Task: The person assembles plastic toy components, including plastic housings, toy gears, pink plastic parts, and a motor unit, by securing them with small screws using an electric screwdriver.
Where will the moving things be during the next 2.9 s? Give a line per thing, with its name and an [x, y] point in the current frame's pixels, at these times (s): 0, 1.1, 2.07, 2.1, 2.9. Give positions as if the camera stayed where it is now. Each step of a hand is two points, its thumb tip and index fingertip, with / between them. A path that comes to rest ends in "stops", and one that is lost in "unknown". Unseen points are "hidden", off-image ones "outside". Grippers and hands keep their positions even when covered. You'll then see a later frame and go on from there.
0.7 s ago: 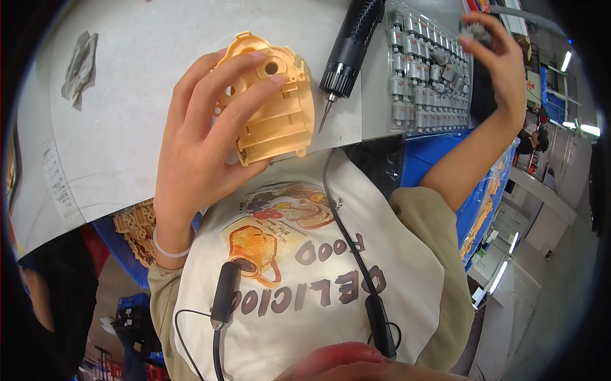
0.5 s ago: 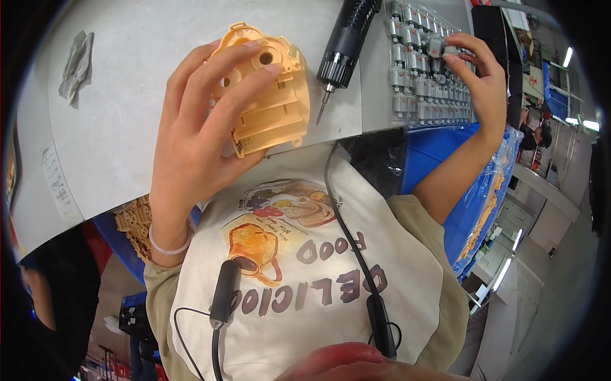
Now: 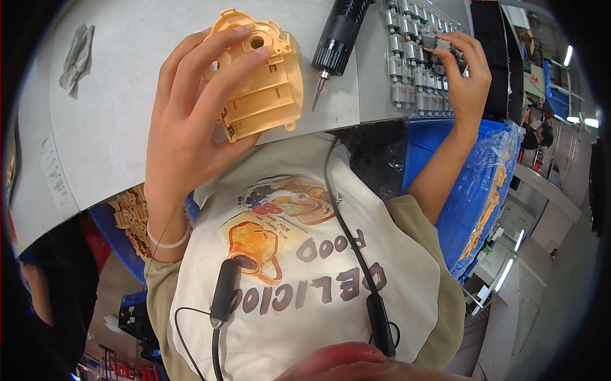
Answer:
tan plastic toy housing: [255, 76] [251, 75] [188, 92] [187, 93] [175, 96]
small gray motor: [431, 41] [265, 30] [262, 52] [257, 55] [226, 63]
left hand: [244, 121]/[270, 58] [268, 123]/[237, 24] [99, 146]/[158, 38] [96, 148]/[151, 41] [134, 150]/[131, 72]
right hand: [435, 47]/[444, 36] [256, 37]/outside [269, 80]/[307, 24] [266, 83]/[305, 28] [213, 93]/[233, 74]

